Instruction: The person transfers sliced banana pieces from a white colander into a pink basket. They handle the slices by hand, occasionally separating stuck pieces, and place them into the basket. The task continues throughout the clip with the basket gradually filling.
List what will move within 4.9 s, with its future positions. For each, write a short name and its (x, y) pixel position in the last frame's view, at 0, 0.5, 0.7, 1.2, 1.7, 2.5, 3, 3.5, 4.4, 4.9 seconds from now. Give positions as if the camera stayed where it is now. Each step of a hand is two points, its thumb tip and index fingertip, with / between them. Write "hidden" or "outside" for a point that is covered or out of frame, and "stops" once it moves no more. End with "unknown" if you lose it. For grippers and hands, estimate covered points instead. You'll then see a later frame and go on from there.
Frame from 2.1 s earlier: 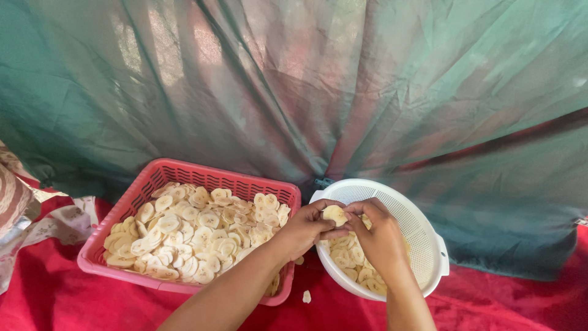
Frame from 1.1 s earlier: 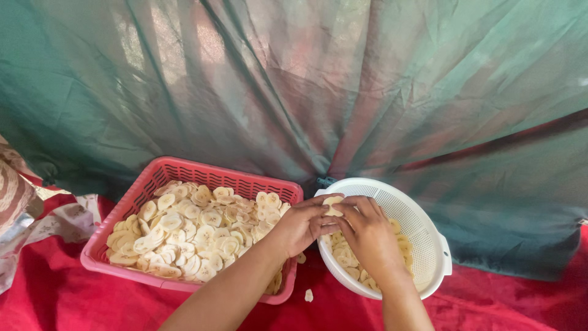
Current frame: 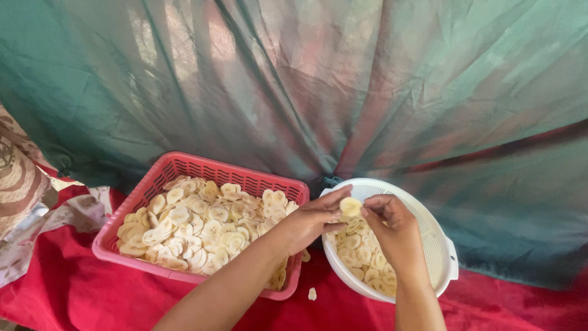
clump of banana slices: hidden hidden hidden (330, 189) (345, 204) (348, 208) (348, 210) (347, 210) (344, 202) (338, 194)
left hand: (338, 213)/(351, 190) (181, 225)/(191, 212) (168, 215)/(188, 203) (323, 189)/(336, 179) (337, 206)/(350, 194) (337, 211)/(350, 199) (339, 214)/(348, 201) (341, 216)/(352, 199) (333, 202)/(344, 194) (327, 192)/(337, 187)
right hand: (363, 212)/(367, 203) (385, 205)/(386, 198) (378, 205)/(380, 199) (350, 214)/(350, 197) (346, 217)/(351, 199) (379, 207)/(383, 199) (392, 203)/(389, 202) (353, 217)/(362, 210) (365, 213)/(369, 204) (374, 209)/(376, 207)

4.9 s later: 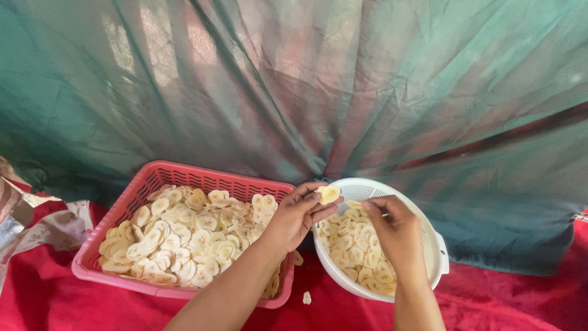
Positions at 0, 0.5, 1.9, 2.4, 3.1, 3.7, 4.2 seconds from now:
clump of banana slices: (328, 194) (344, 207) (340, 204) (342, 205) (339, 210) (342, 215) hidden
left hand: (317, 193)/(327, 187) (341, 214)/(347, 202) (339, 214)/(340, 206) (338, 213)/(341, 208) (333, 208)/(338, 207) (341, 212)/(343, 210) (164, 244)/(170, 228)
right hand: (364, 206)/(366, 205) (343, 213)/(352, 200) (343, 211)/(347, 199) (344, 211)/(348, 199) (344, 214)/(345, 203) (348, 213)/(346, 202) (383, 199)/(389, 184)

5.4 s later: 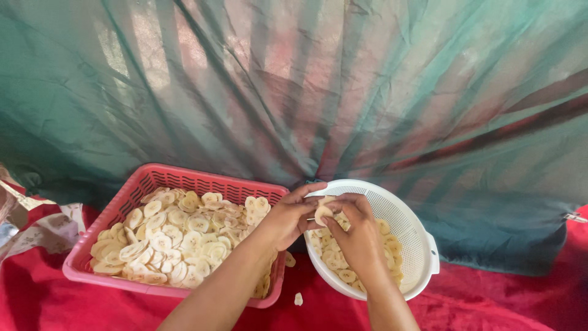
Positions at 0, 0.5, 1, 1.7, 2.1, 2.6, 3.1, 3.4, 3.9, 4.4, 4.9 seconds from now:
left hand: (315, 202)/(325, 186) (316, 205)/(321, 184) (323, 212)/(326, 190) (324, 212)/(323, 190) (324, 211)/(325, 201) (328, 213)/(328, 201) (329, 211)/(327, 199) (313, 204)/(317, 186) (325, 218)/(321, 179) (316, 203)/(317, 181) (238, 194)/(241, 179)
right hand: (325, 219)/(329, 205) (357, 201)/(356, 198) (334, 216)/(330, 205) (342, 209)/(341, 200) (346, 206)/(343, 197) (349, 203)/(346, 195) (340, 210)/(340, 203) (375, 196)/(382, 197) (350, 209)/(348, 199) (324, 222)/(326, 209) (365, 194)/(358, 196)

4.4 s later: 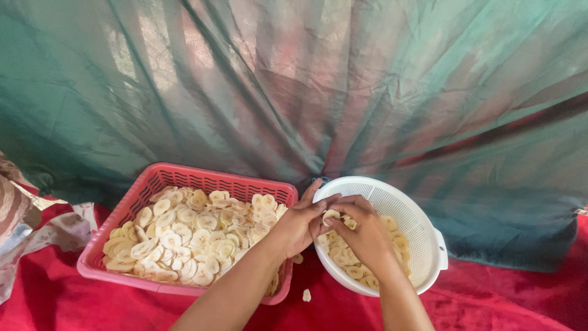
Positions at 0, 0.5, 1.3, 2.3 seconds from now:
clump of banana slices: hidden hidden (143, 227) (332, 203)
left hand: (321, 201)/(321, 180) (243, 192)/(246, 178) (142, 227)/(152, 215) (317, 200)/(332, 193)
right hand: (329, 220)/(330, 207) (370, 192)/(363, 194) (368, 200)/(369, 190) (346, 205)/(343, 199)

